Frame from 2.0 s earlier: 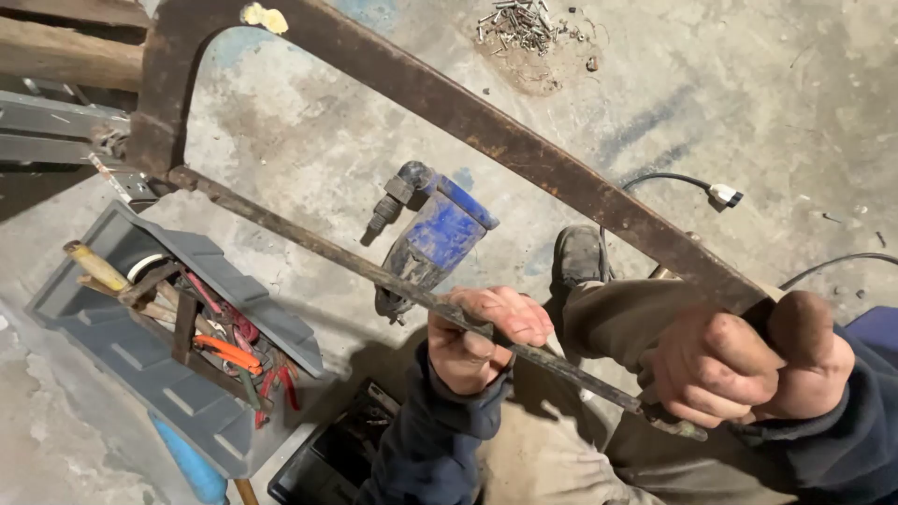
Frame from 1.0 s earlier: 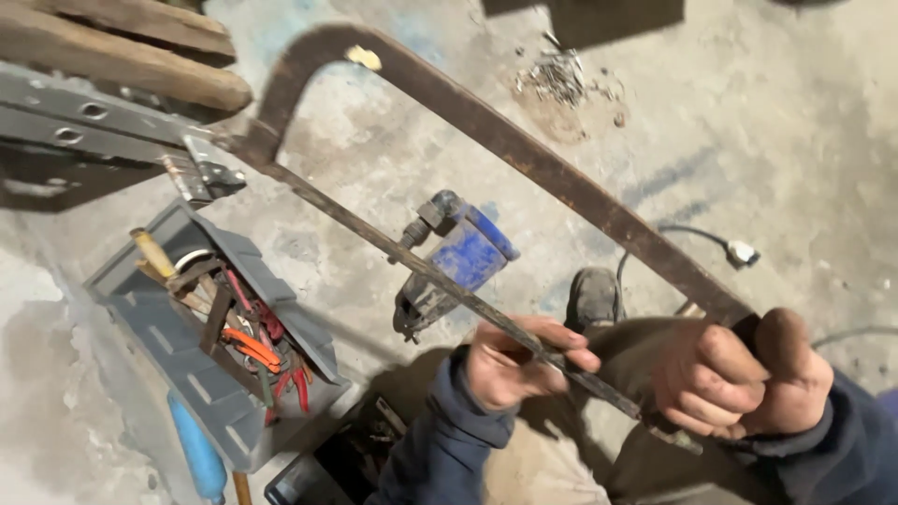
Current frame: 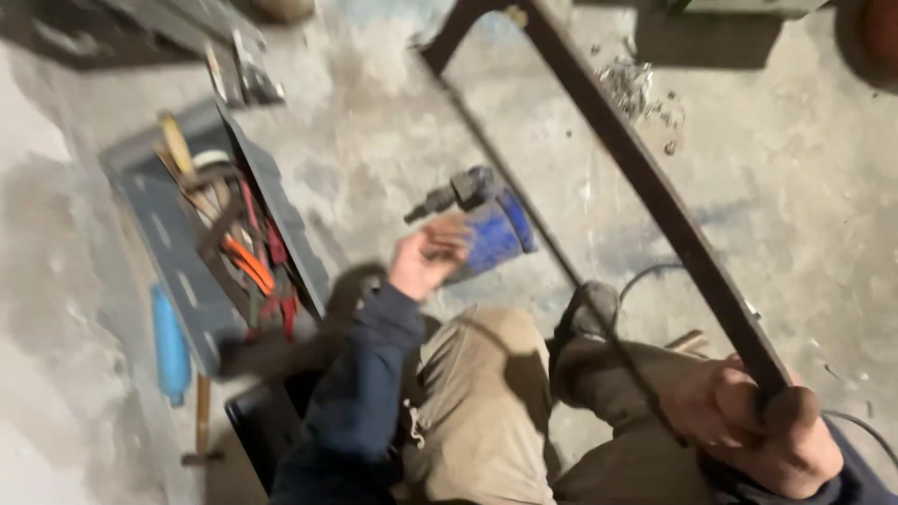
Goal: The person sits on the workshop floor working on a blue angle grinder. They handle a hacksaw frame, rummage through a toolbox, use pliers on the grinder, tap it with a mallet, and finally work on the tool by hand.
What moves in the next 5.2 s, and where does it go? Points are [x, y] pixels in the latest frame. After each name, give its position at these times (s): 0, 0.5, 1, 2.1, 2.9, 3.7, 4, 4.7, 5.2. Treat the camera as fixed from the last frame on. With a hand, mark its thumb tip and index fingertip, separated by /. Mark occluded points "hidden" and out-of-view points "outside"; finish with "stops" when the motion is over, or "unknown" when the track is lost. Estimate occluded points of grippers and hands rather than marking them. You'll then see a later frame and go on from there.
rusty hacksaw: [617, 196] [499, 225] [451, 208] [456, 219] [447, 186] [474, 227] [455, 186] [470, 219] [472, 232]
blue and black pump-like power tool: [484, 238] [464, 246] [463, 237] [474, 233] [474, 228] [461, 228] stops
left hand: [453, 244]/[460, 226] [462, 289]/[437, 232] [466, 288]/[442, 228] [470, 282]/[442, 224] [465, 281]/[446, 224] [459, 278]/[441, 219] [456, 274]/[443, 220] [458, 275]/[439, 217] [463, 281]/[441, 221]
right hand: [802, 390]/[770, 439] [575, 290]/[591, 314] [503, 275]/[510, 299] [500, 290]/[512, 312] [480, 257]/[486, 281] [504, 302]/[507, 323] [483, 234]/[484, 259] [496, 278]/[501, 301] [502, 296]/[507, 316]

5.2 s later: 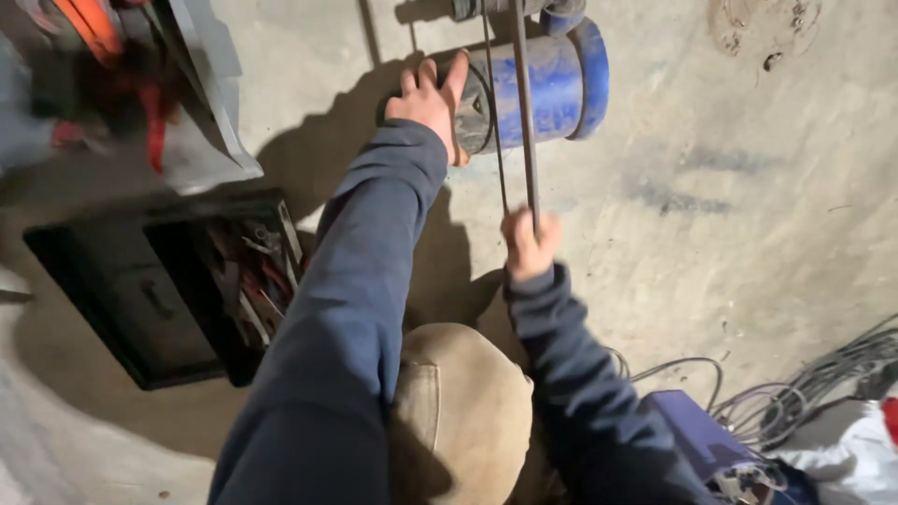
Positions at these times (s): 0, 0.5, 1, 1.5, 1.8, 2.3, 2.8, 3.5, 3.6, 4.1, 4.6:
rusty hacksaw: [515, 98] [517, 103] [519, 125] [518, 111] [510, 48] [516, 59] [505, 75] [521, 62] [520, 67] [508, 83] [670, 90]
left hand: [459, 163]/[460, 53] [462, 160]/[459, 47] [463, 164]/[458, 53] [463, 159]/[458, 50] [459, 156]/[457, 52] [446, 148]/[463, 55] [460, 152]/[470, 60] [452, 152]/[464, 67] [450, 156]/[464, 64] [451, 164]/[467, 67] [454, 162]/[468, 60]
right hand: [526, 217]/[516, 240] [534, 224]/[523, 250] [537, 238]/[527, 261] [542, 230]/[528, 254] [522, 129]/[513, 163] [527, 156]/[518, 186] [520, 196]/[509, 222] [522, 131]/[508, 162] [522, 146]/[509, 179] [519, 211]/[511, 232] [633, 233]/[620, 244]

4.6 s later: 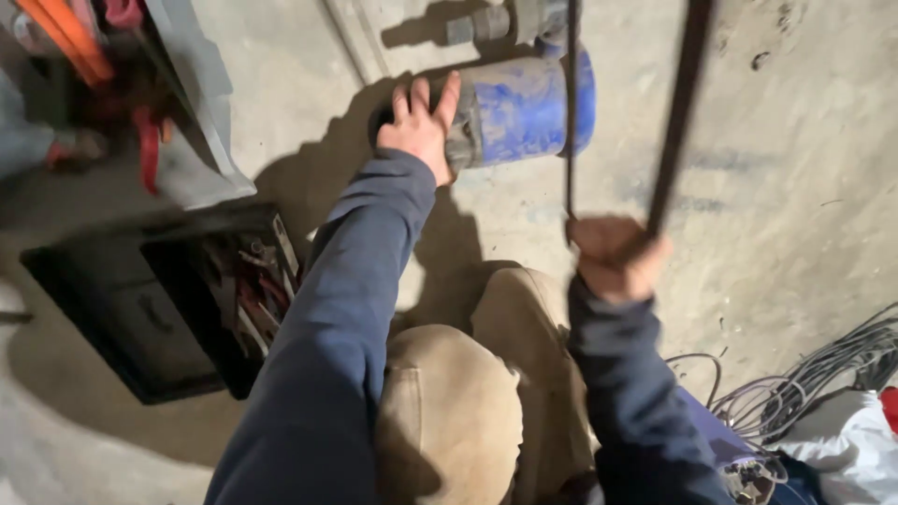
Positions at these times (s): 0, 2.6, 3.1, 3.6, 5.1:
rusty hacksaw: [652, 98] [604, 108] [601, 113] [606, 108] [601, 184]
blue and black pump-like power tool: [494, 112] [477, 102] stops
right hand: [620, 240]/[609, 250] [588, 148]/[600, 164] [584, 149]/[598, 165] [581, 138]/[599, 154] [510, 252]/[511, 232]

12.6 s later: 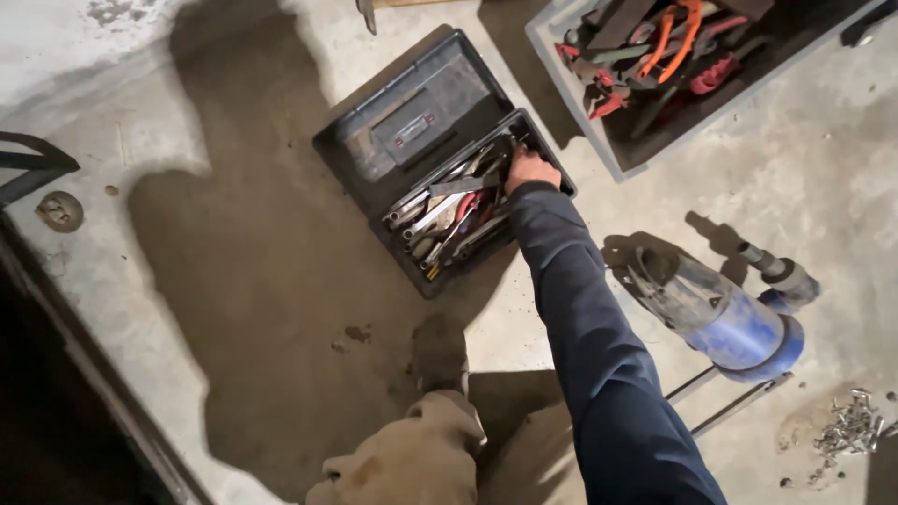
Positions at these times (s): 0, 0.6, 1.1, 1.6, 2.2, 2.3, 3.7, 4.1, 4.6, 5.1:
small tool with pale yellow handle: hidden hidden [607, 294] [591, 395] [439, 227] [457, 200] [481, 232] [481, 232] hidden hidden
right hand: [517, 159]/[520, 153] [521, 168]/[528, 151] [618, 334]/[617, 326] [638, 459]/[641, 412] [580, 435]/[581, 415] [577, 421]/[576, 406] [583, 406]/[580, 398] [581, 400]/[581, 390] stops

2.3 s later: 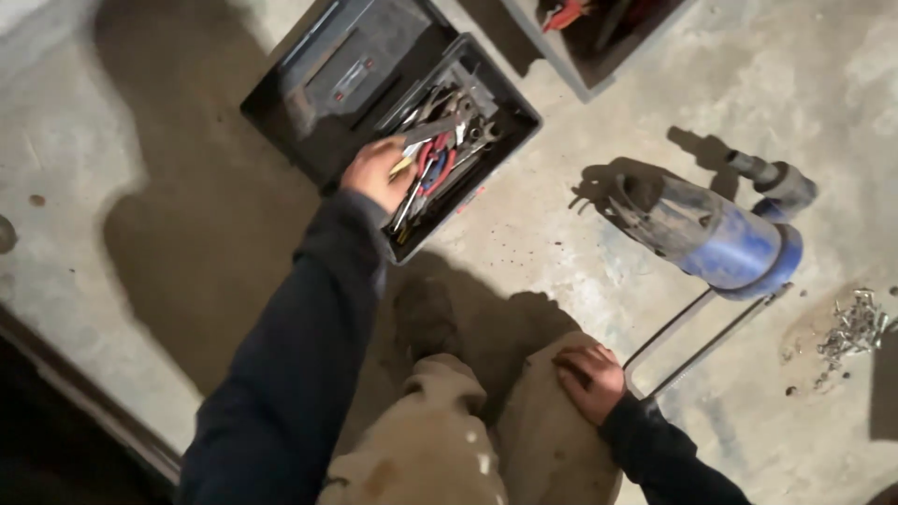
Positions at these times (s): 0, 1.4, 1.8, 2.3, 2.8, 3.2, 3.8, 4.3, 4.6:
small tool with pale yellow handle: [401, 166] [437, 196] [437, 196] hidden hidden hidden hidden hidden hidden
left hand: [414, 168]/[409, 154] [417, 200]/[390, 158] [420, 215]/[423, 185] [461, 223]/[444, 197] [457, 232]/[440, 194] stops
right hand: [563, 377]/[561, 362] [568, 361]/[564, 352] [566, 354]/[565, 345] [567, 352]/[566, 342] [570, 351]/[570, 340] stops

